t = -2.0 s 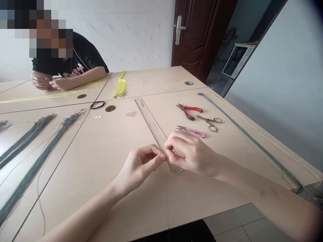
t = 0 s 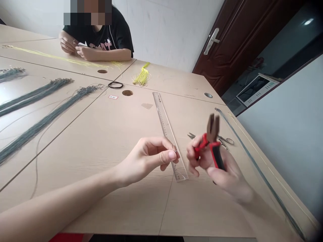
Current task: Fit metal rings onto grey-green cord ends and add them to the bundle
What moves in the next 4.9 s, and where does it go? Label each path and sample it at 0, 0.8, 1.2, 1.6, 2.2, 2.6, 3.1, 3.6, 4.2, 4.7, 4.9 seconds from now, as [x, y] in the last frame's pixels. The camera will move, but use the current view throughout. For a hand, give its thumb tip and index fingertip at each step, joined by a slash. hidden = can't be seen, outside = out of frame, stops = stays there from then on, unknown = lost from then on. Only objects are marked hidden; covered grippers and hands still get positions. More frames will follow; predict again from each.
small metal ring on a thin cord: [174, 149] [172, 153] [170, 155] [169, 157] [169, 156] [175, 162] [178, 160] [181, 166] [184, 163] stops
red and black pliers: [212, 140] [193, 157] [193, 159] [194, 162] [210, 152] [205, 125] [203, 127] [203, 127] [205, 130] stops
left hand: [178, 154]/[176, 162] [177, 158]/[170, 166] [175, 162]/[171, 170] [175, 164]/[169, 172] [175, 164]/[170, 172] [179, 172]/[172, 179] [172, 154]/[183, 163] [175, 160]/[185, 167] [184, 166]/[183, 177] [183, 165]/[180, 176] [183, 164]/[180, 173]
right hand: [200, 169]/[195, 151] [193, 159]/[192, 155] [192, 158]/[191, 156] [192, 161]/[191, 162] [200, 155]/[200, 156] [200, 130]/[204, 122] [200, 129]/[203, 123] [198, 129]/[203, 125] [189, 160]/[185, 159] [185, 165]/[186, 168] [187, 163]/[187, 167]

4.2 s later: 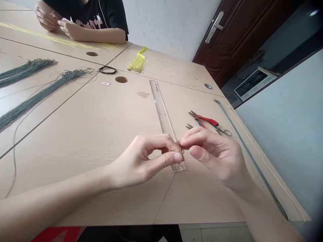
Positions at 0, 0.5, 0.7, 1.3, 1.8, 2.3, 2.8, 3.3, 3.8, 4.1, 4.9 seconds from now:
small metal ring on a thin cord: [182, 153] [182, 152] [182, 151] [180, 149] [157, 113] [154, 111] [161, 118] [161, 120] [165, 126] [167, 131] [168, 132]
clear plastic ruler: [165, 119] [165, 119] [165, 119] [165, 119] [167, 120] [178, 151] [180, 162] [183, 177] hidden hidden [231, 133]
left hand: [182, 157]/[180, 168] [181, 156]/[177, 167] [181, 155]/[177, 164] [178, 155]/[176, 163] [157, 118]/[156, 127] [155, 115]/[154, 120] [160, 121]/[158, 127] [162, 122]/[160, 130] [166, 129]/[163, 136] [169, 134]/[166, 140] [170, 135]/[168, 142]
right hand: [188, 150]/[183, 150] [183, 156]/[184, 159] [185, 153]/[185, 158] [181, 154]/[185, 161] [184, 145]/[166, 140] [203, 182]/[188, 183] [205, 224]/outside [199, 216]/[204, 240] [215, 241]/outside [222, 165]/[208, 156] [198, 148]/[201, 139]

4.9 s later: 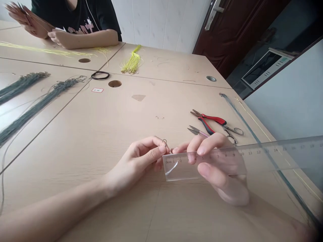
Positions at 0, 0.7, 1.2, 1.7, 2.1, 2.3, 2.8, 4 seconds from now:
small metal ring on a thin cord: [165, 143] [175, 164] [176, 168] [177, 169] [176, 167] [176, 167] [178, 169] [180, 168]
clear plastic ruler: [247, 159] [223, 79] [205, 84] [205, 85] [207, 85] [205, 85] [193, 93] [191, 109]
left hand: [167, 147]/[166, 155] [179, 168]/[174, 178] [182, 171]/[173, 181] [180, 170]/[172, 181] [181, 171]/[173, 180] [180, 170]/[173, 182] [181, 172]/[174, 182] [178, 171]/[177, 181]
right hand: [200, 164]/[203, 158] [184, 157]/[181, 159] [179, 161]/[177, 169] [181, 162]/[173, 162] [182, 160]/[176, 161] [181, 158]/[178, 164] [176, 161]/[180, 172] [178, 163]/[183, 174]

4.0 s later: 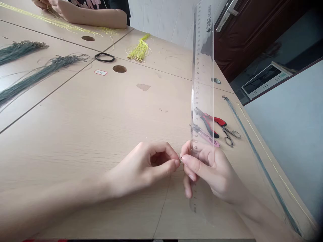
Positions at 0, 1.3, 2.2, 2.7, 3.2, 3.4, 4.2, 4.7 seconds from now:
small metal ring on a thin cord: [181, 159] [175, 147] [169, 137] [169, 140] [172, 144] [173, 145] [175, 147] [174, 147]
clear plastic ruler: [203, 101] [247, 110] hidden hidden [257, 154] hidden hidden hidden
left hand: [179, 162]/[175, 171] [179, 154]/[173, 163] [173, 141]/[172, 150] [172, 145]/[171, 155] [175, 150]/[170, 162] [176, 151]/[173, 163] [175, 155]/[177, 165] [174, 154]/[177, 165]
right hand: [180, 154]/[184, 165] [201, 149]/[207, 163] [217, 182]/[205, 162] [203, 157]/[214, 153] [208, 154]/[215, 149] [210, 155]/[219, 152] [209, 157]/[219, 153] [212, 159]/[224, 156]

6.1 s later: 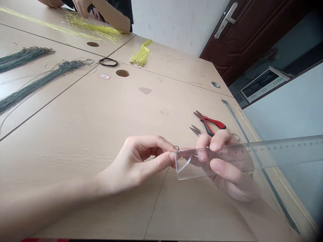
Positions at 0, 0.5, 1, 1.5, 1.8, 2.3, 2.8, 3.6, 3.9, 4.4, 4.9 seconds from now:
small metal ring on a thin cord: [176, 149] [174, 145] [170, 140] [172, 148] [180, 169] [181, 167] [182, 169] [184, 166] [184, 171] [184, 171] [185, 173]
clear plastic ruler: [255, 156] [259, 157] [201, 144] [182, 134] stops
left hand: [177, 157]/[180, 165] [175, 150]/[175, 160] [173, 145]/[166, 157] [175, 152]/[166, 162] [177, 174]/[170, 181] [173, 172]/[168, 178] [176, 171]/[173, 180] [174, 169]/[172, 178] [175, 171]/[172, 180] [176, 174]/[174, 182] [176, 176]/[173, 187]
right hand: [211, 159]/[222, 155] [221, 148]/[217, 154] [191, 145]/[202, 161] [193, 142]/[207, 158] [182, 163]/[183, 169] [183, 163]/[183, 171] [185, 172]/[189, 181] [186, 166]/[189, 184] [186, 168]/[189, 184] [185, 170]/[190, 186] [184, 174]/[192, 187]

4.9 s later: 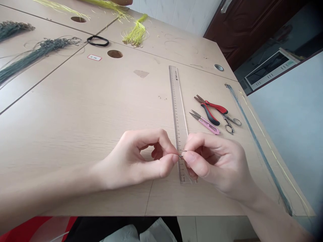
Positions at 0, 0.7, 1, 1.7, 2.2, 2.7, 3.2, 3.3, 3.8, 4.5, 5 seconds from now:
small metal ring on a thin cord: [182, 155] [182, 155] [182, 154] [183, 155] [183, 156] [183, 156] [183, 157] [183, 157] [184, 159] stops
left hand: [173, 158]/[169, 167] [173, 157]/[170, 165] [172, 159]/[170, 167] [173, 158]/[170, 166] [174, 159]/[170, 167] [174, 158]/[171, 168] [172, 160]/[172, 168] [172, 160]/[172, 169] [175, 161]/[173, 170] [174, 161]/[170, 170] [175, 164]/[170, 171]
right hand: [181, 155]/[189, 167] [182, 155]/[189, 167] [181, 155]/[188, 167] [181, 157]/[190, 168] [182, 157]/[189, 167] [182, 158]/[190, 169] [182, 158]/[189, 169] [182, 158]/[190, 169] [182, 161]/[190, 171] stops

